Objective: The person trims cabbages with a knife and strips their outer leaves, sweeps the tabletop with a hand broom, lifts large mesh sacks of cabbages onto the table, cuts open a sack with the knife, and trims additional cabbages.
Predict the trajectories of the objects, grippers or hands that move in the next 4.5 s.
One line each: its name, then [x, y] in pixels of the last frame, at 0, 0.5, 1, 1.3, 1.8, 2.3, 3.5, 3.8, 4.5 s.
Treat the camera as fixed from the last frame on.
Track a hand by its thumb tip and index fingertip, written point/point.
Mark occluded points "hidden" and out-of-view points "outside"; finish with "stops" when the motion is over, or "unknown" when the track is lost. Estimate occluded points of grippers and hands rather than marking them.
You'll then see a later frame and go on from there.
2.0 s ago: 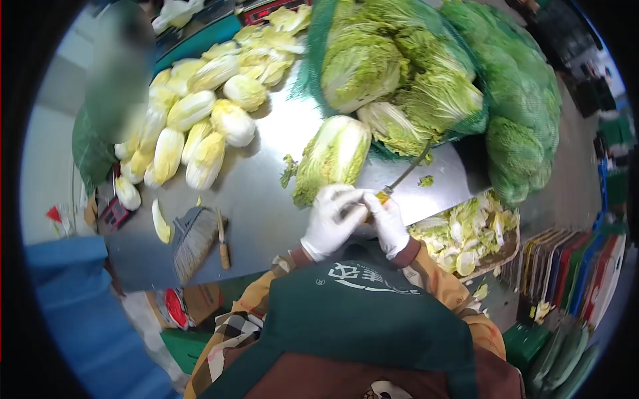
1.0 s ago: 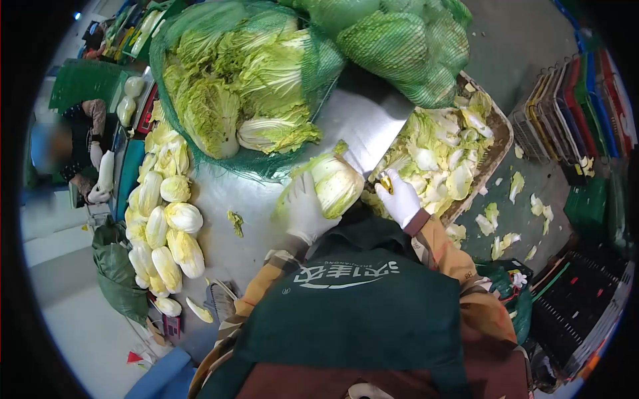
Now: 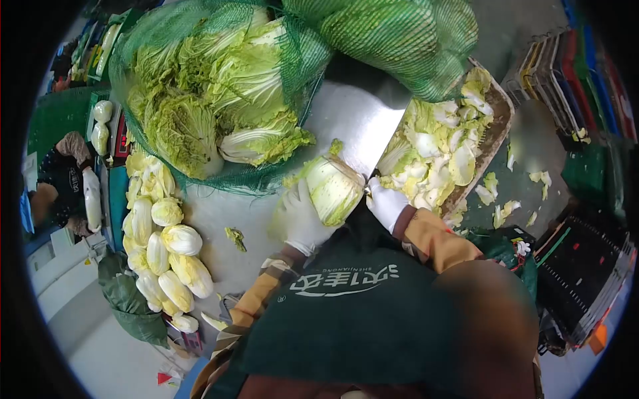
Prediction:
yellow-handled knife: [353, 180] [359, 181] [374, 236] [402, 208] [369, 170] [375, 153] [384, 160] [404, 189] [366, 192]
napa cabbage: [321, 192] [325, 206] [329, 227] [328, 220] [341, 208] [337, 201] [316, 211] [323, 206] [339, 186]
left hand: [340, 221]/[302, 177] [341, 229]/[307, 190] [308, 220]/[295, 183] [314, 214]/[291, 182] [335, 192]/[318, 163] [329, 206]/[297, 172] [249, 206]/[278, 171] [340, 217]/[310, 169] [356, 203]/[327, 161]
right hand: [368, 197]/[374, 188] [372, 203]/[368, 186] [378, 233]/[361, 207] [398, 212]/[395, 174] [362, 204]/[374, 173] [361, 188]/[367, 166] [376, 195]/[373, 190] [395, 191]/[400, 183] [371, 203]/[377, 198]

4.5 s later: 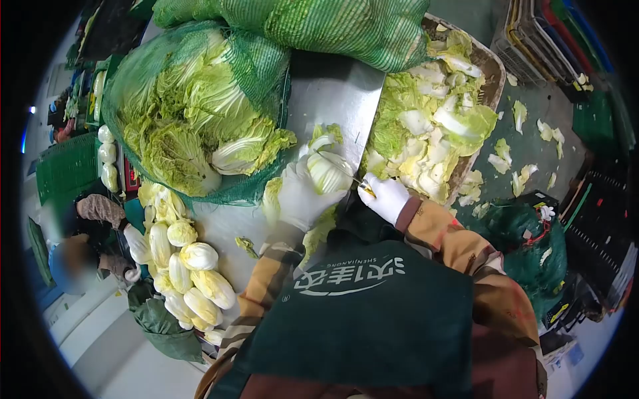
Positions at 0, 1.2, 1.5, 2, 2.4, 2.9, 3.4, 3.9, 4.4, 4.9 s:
yellow-handled knife: [354, 180] [320, 147] [329, 136] [354, 120] [340, 141] [331, 148] [315, 176] [437, 116] [429, 126] [393, 159]
napa cabbage: [319, 178] [304, 206] [316, 190] [287, 205] [250, 194] [266, 203] [276, 216] [260, 266] [220, 223] [155, 288]
left hand: [343, 192]/[306, 155] [310, 221]/[289, 176] [312, 234]/[307, 201] [292, 221]/[252, 185] [212, 236]/[210, 193] [205, 215]/[228, 177] [224, 212]/[241, 176] [245, 223]/[283, 214] [204, 235]/[208, 208] [166, 309]/[166, 297]
right hand: [360, 189]/[368, 184] [319, 183]/[324, 168] [327, 165]/[331, 156] [350, 151]/[357, 137] [346, 180]/[349, 158] [330, 199]/[339, 191] [324, 222]/[328, 206] [421, 157]/[419, 145] [423, 156]/[422, 152] [386, 172]/[386, 166]

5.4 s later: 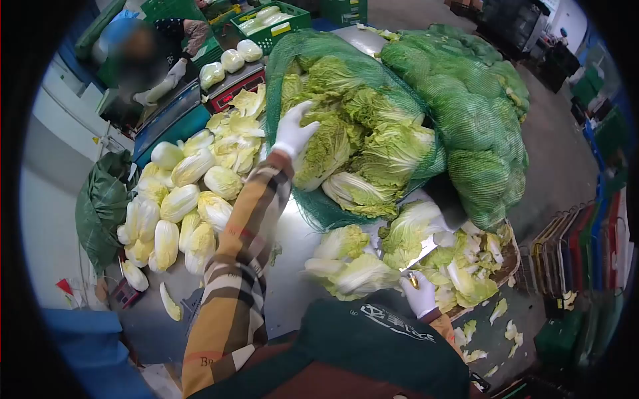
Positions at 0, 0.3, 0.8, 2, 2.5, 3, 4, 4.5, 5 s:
yellow-handled knife: [410, 276] [426, 270] [395, 231] [462, 279] [434, 278] [426, 265] [419, 259] [434, 280] [439, 273]
large napa cabbage: [319, 150] [317, 164] [316, 214] [396, 253] [390, 256] [389, 256] [389, 252] [399, 244] [399, 244]
left hand: [320, 122]/[310, 106] [314, 179]/[320, 134] [326, 273]/[326, 257] [411, 284]/[418, 240] [393, 283]/[392, 239] [392, 279]/[392, 235] [386, 278]/[387, 234] [397, 250]/[392, 227] [391, 246]/[382, 227]
right hand: [402, 281]/[405, 276] [419, 277]/[420, 274] [391, 253]/[391, 249] [457, 283]/[462, 280] [431, 285]/[439, 279] [426, 280]/[433, 277] [417, 277]/[427, 260] [428, 283]/[452, 253] [432, 276]/[449, 246]

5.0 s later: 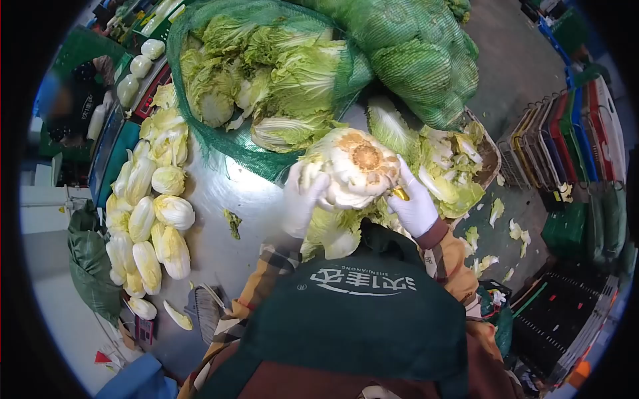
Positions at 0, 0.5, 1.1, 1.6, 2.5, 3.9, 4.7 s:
yellow-handled knife: [396, 192] [389, 189] [421, 175] [423, 196] [364, 149] [381, 148] [428, 124]
large napa cabbage: [347, 172] [342, 168] [336, 192] [292, 192] [342, 184] [340, 147] [308, 132]
left hand: [325, 178]/[312, 160] [311, 186]/[280, 169] [337, 202]/[298, 172] [279, 195]/[266, 178] [353, 206]/[340, 155] [316, 173]/[317, 158] [276, 182]/[301, 154]
right hand: [389, 198]/[398, 157] [381, 194]/[392, 154] [412, 180]/[420, 158] [413, 196]/[425, 168] [350, 171]/[365, 154] [368, 184]/[386, 157] [400, 167]/[406, 129]

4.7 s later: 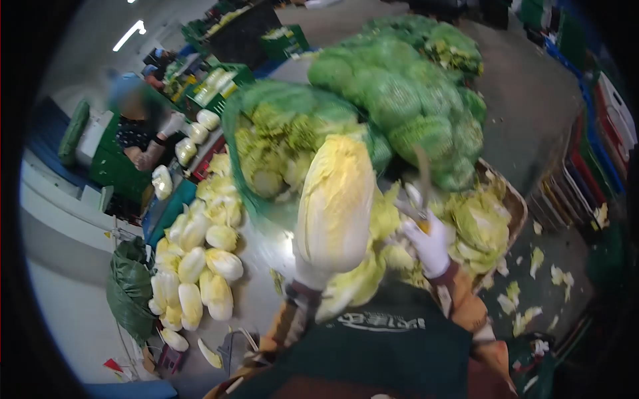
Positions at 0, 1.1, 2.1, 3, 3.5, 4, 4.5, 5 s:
yellow-handled knife: [424, 190] [396, 227] [479, 219] [525, 224] [467, 235] [401, 232] [429, 235] [437, 225]
large napa cabbage: [335, 204] [331, 223] [349, 219] [377, 276] [194, 256] [178, 232] stops
leafy green napa cabbage: [339, 128] [339, 128] [339, 128] [339, 128] [339, 128] [339, 128] [329, 139] [350, 162]
left hand: [310, 240]/[332, 222] [307, 234]/[328, 224] [304, 240]/[333, 217] [334, 281]/[348, 266] [176, 270]/[183, 259] [280, 177]/[282, 174] [340, 161]/[322, 150] [383, 207]/[354, 196]
right hand: [403, 227]/[409, 196] [382, 254]/[388, 232] [463, 216]/[452, 199] [503, 238]/[512, 228] [452, 247]/[451, 241] [401, 259]/[402, 252] [422, 255]/[424, 249] [427, 247]/[428, 241]

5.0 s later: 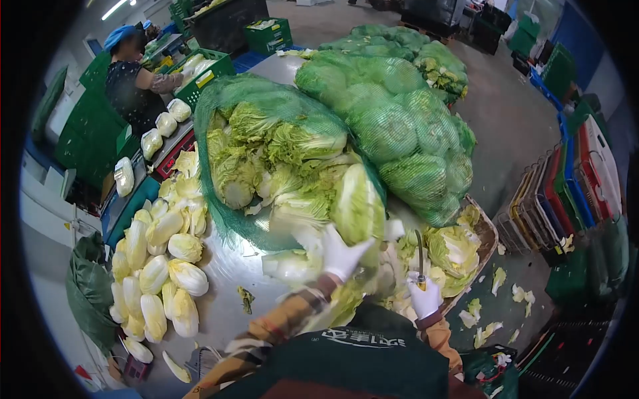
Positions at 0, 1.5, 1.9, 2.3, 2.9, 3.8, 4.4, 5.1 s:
yellow-handled knife: [420, 259] hidden hidden [387, 286] [376, 282] [378, 297] [377, 258] [369, 242]
leafy green napa cabbage: [357, 207] [395, 289] [362, 287] [364, 287] [360, 282] [357, 290] [364, 284] [345, 278]
left hand: [370, 241]/[338, 225] [392, 302]/[389, 268] [356, 307]/[343, 268] [355, 303]/[346, 269] [354, 298]/[344, 266] [334, 279]/[335, 262] [342, 272]/[347, 260] [348, 285]/[325, 248]
right hand: [409, 280]/[409, 274] [399, 270]/[397, 261] [440, 296]/[442, 296] [392, 305]/[393, 300] [381, 299]/[384, 295] [380, 299]/[385, 276] [375, 282]/[382, 262] [364, 269]/[361, 258]

